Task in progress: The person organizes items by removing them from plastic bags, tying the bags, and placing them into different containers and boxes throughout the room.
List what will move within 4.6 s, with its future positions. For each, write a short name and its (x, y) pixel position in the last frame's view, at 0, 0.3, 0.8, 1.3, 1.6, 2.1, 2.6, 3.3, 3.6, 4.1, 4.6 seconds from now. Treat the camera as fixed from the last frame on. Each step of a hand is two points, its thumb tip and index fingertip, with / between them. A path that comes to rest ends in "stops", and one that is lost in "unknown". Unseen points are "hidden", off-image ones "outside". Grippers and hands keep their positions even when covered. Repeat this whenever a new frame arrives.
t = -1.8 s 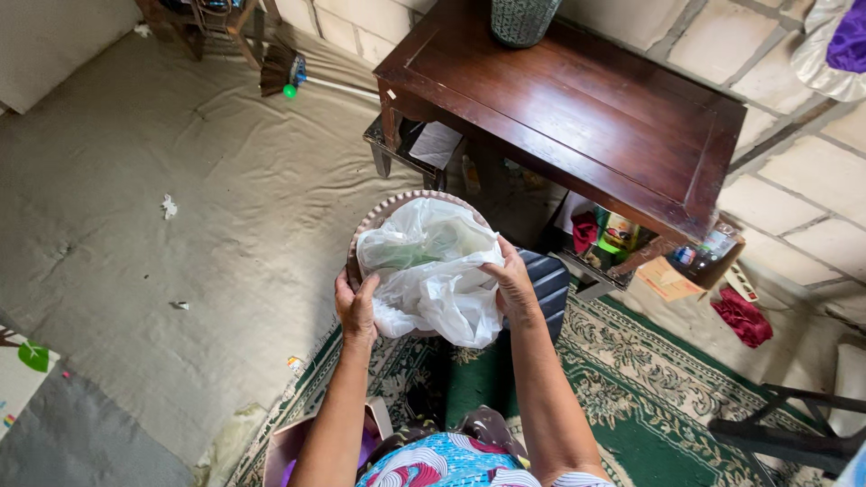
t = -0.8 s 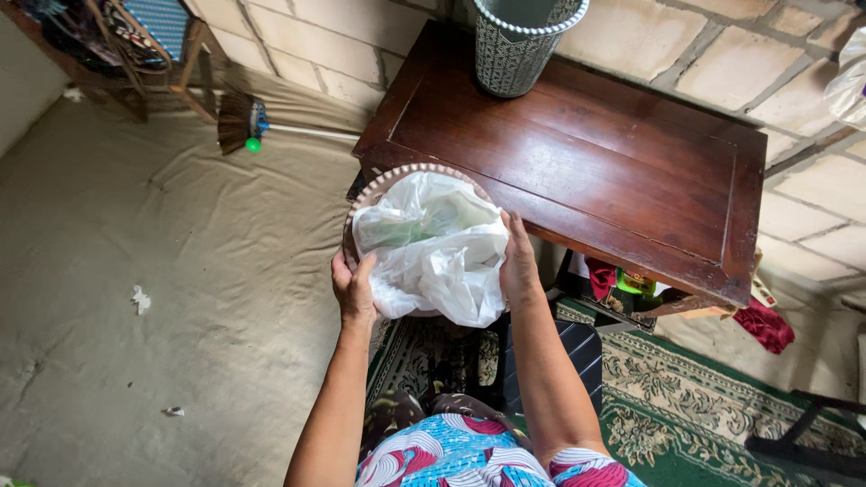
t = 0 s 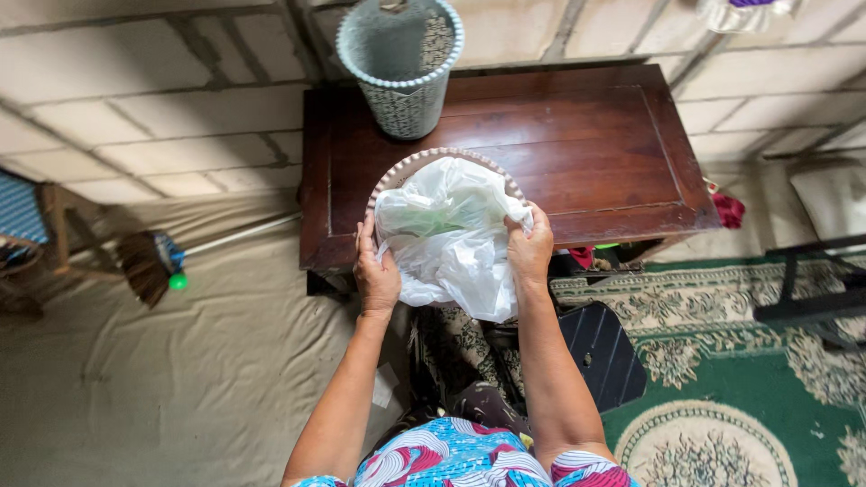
pink wastebasket with white plastic bag: (448, 231) (479, 216) (521, 152) (533, 102) (534, 98) (541, 87) (554, 88) stops
gray-blue perforated wastebasket: (401, 64) (401, 64) (401, 64) (401, 64) (401, 64) (401, 64) (401, 64) (406, 74) (400, 76) (380, 129) (331, 210)
left hand: (386, 248)/(369, 213) (416, 225)/(410, 190) (467, 159)/(463, 126) (509, 107)/(489, 68) (513, 101)/(493, 65) (487, 116)/(472, 81) (394, 114)/(369, 87) (376, 89)/(342, 75) (375, 95)/(333, 87) (333, 154)/(301, 137) (275, 251)/(244, 244)
right hand: (507, 216)/(520, 202) (538, 207)/(553, 195) (579, 149)/(593, 142) (571, 89)/(597, 67) (565, 85)/(595, 60) (553, 74)/(574, 62) (447, 79)/(459, 47) (430, 64)/(452, 30) (449, 71)/(446, 24) (417, 83)/(423, 47) (355, 151)/(356, 139)

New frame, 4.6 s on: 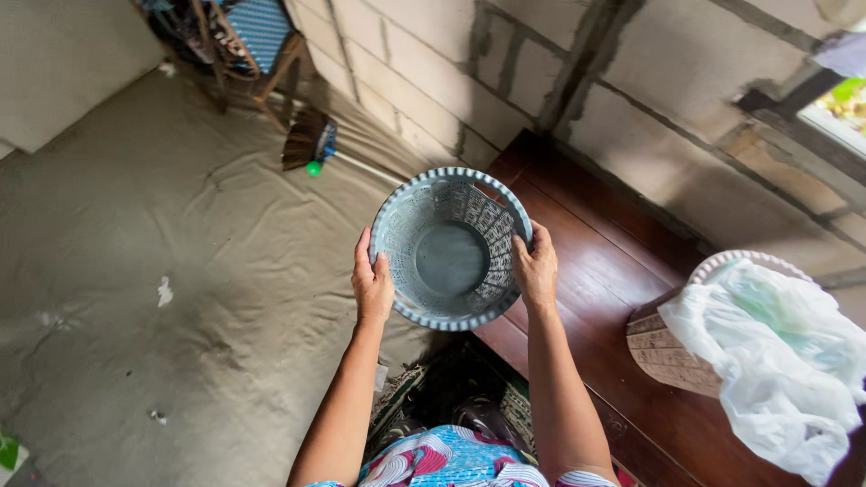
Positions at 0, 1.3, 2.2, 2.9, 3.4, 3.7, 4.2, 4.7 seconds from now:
gray-blue perforated wastebasket: (452, 249) (272, 376) outside outside outside outside outside outside
left hand: (381, 254)/(366, 228) (253, 457)/(238, 459) outside outside outside outside outside outside
right hand: (514, 236)/(524, 223) (292, 299)/(295, 298) outside outside outside outside outside outside

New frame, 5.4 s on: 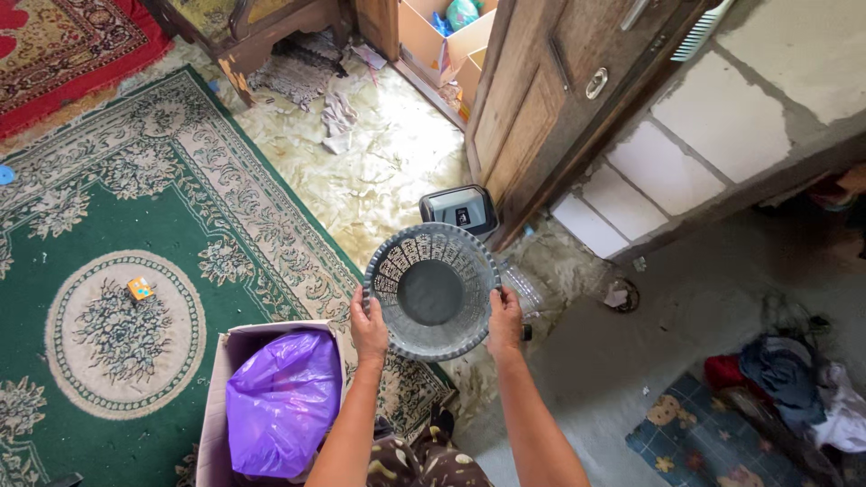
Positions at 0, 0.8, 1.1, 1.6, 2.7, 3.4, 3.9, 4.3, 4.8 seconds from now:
gray-blue perforated wastebasket: (432, 291) (412, 294) (409, 293) (405, 285) stops
left hand: (374, 299)/(360, 287) (372, 298)/(360, 291) (374, 296)/(361, 290) (376, 301)/(366, 295) (349, 307)/(340, 296) (334, 352)/(321, 338) (317, 390)/(301, 375) (250, 471)/(235, 454) outside
right hand: (495, 293)/(496, 286) (458, 293)/(458, 290) (451, 292)/(451, 290) (435, 300)/(445, 292) (420, 292)/(424, 282) (396, 304)/(392, 290) (376, 322)/(370, 309) (304, 374)/(297, 359) outside

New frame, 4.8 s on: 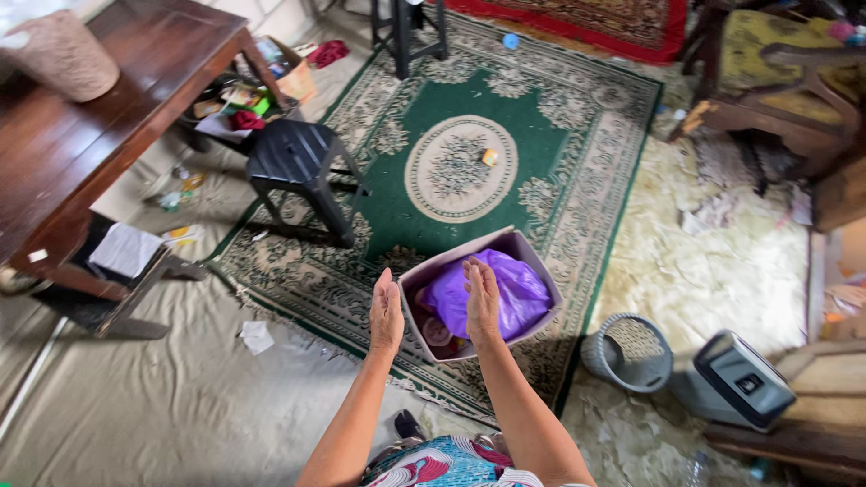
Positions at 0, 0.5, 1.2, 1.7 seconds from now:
left hand: (392, 283)/(387, 270) (292, 284)/(290, 273) (221, 202)/(217, 197) (185, 185)/(179, 183)
right hand: (474, 268)/(470, 259) (376, 246)/(369, 242) (288, 155)/(282, 158) (250, 126)/(244, 132)

